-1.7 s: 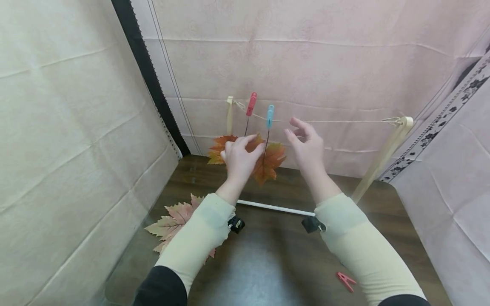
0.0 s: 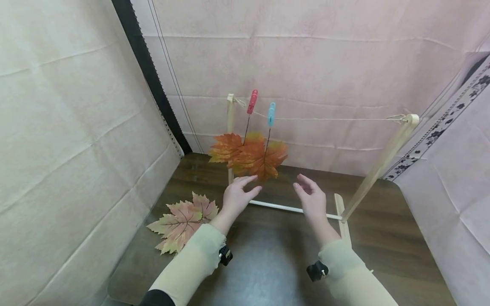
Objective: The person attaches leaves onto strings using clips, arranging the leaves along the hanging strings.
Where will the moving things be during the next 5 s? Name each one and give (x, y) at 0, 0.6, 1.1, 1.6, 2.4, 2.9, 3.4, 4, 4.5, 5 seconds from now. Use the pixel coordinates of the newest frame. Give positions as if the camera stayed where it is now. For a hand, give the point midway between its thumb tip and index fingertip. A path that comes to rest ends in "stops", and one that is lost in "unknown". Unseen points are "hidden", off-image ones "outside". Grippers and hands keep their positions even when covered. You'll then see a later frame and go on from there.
left hand: (257, 182) (245, 190) (233, 194) (218, 199) (203, 207) (204, 216) (204, 224) (203, 225) (202, 222) (201, 219)
right hand: (295, 179) (303, 189) (314, 198) (322, 205) (336, 222) (343, 235) (343, 245) (347, 249) (353, 260) (363, 272)

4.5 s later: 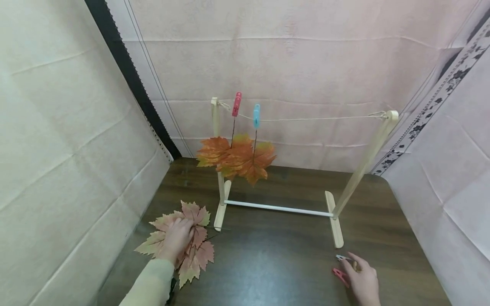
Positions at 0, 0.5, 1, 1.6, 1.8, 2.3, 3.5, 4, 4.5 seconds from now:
orange maple leaf: (162, 235) (162, 237) (176, 240) (173, 227) (176, 223) (190, 225) (230, 220) (237, 215) (244, 208)
yellow clothespin: (355, 265) (355, 265) (357, 266) (356, 268) (356, 268) (357, 264) (354, 258) (361, 251) (359, 215)
left hand: (193, 227) (192, 224) (186, 218) (180, 202) (182, 198) (196, 199) (238, 202) (249, 196) (257, 187)
right hand: (345, 256) (355, 267) (358, 267) (363, 268) (362, 267) (358, 263) (353, 256) (360, 249) (357, 213)

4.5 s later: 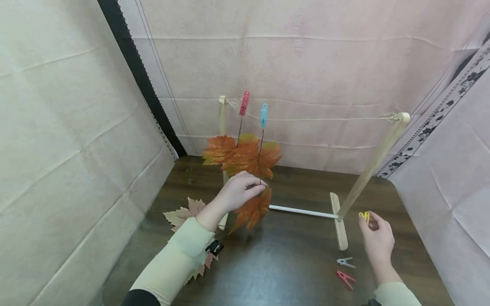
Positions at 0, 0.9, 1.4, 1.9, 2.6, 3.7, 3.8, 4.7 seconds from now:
orange maple leaf: (253, 209) (267, 195) (272, 189) (279, 186) (285, 178) (290, 168) stops
yellow clothespin: (365, 218) (354, 182) (345, 163) (336, 139) (326, 118) (311, 104) (308, 104) (302, 107)
left hand: (263, 187) (276, 176) (283, 171) (289, 159) (290, 145) (296, 134) (296, 133) (299, 129)
right hand: (363, 215) (354, 180) (346, 159) (335, 135) (325, 112) (311, 98) (310, 98) (303, 100)

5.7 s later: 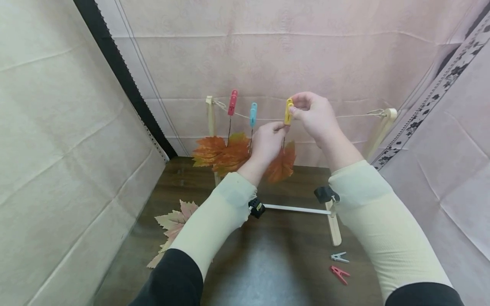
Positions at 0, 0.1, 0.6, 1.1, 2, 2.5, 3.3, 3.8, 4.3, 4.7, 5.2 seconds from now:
left hand: (287, 124) (287, 124) (289, 125) (287, 127) (284, 135) (279, 138) (268, 151) (259, 165) (247, 177) (238, 188) (228, 197)
right hand: (288, 104) (289, 105) (288, 105) (289, 105) (291, 108) (305, 116) (319, 145) (325, 169) (326, 187) (327, 199) (325, 211)

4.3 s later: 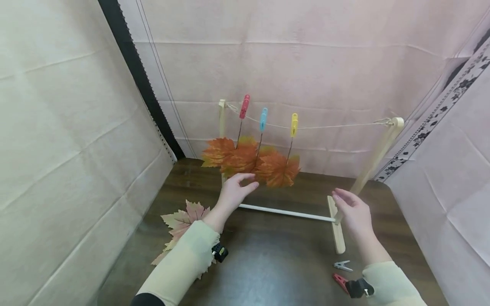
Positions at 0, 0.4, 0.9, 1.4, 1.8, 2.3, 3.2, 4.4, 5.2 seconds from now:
orange maple leaf: (164, 255) (164, 255) (164, 255) (164, 255) (164, 255) (164, 255) (187, 253) (197, 250) (199, 249)
left hand: (255, 179) (245, 189) (235, 198) (226, 209) (221, 217) (215, 232) (215, 238) (213, 225) (212, 224)
right hand: (332, 192) (332, 204) (330, 216) (331, 227) (333, 235) (336, 241) (343, 252) (351, 263) (349, 265)

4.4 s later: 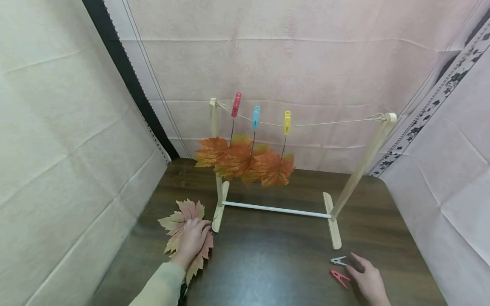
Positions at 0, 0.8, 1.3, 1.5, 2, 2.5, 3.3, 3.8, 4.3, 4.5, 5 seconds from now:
orange maple leaf: (191, 252) (193, 251) (193, 251) (194, 246) (202, 242) (211, 230) (222, 224) (234, 218) (246, 214) (252, 210) (270, 197)
pale gray-blue clothespin: (339, 261) (339, 261) (339, 260) (338, 259) (338, 252) (341, 246) (341, 230) (342, 222) (341, 217) (342, 212) (343, 202)
left hand: (209, 226) (207, 224) (203, 217) (203, 214) (206, 207) (211, 206) (220, 201) (236, 192) (251, 188) (258, 185) (273, 176)
right hand: (347, 259) (345, 261) (343, 261) (342, 261) (341, 254) (344, 246) (345, 232) (346, 224) (345, 215) (346, 210) (349, 200)

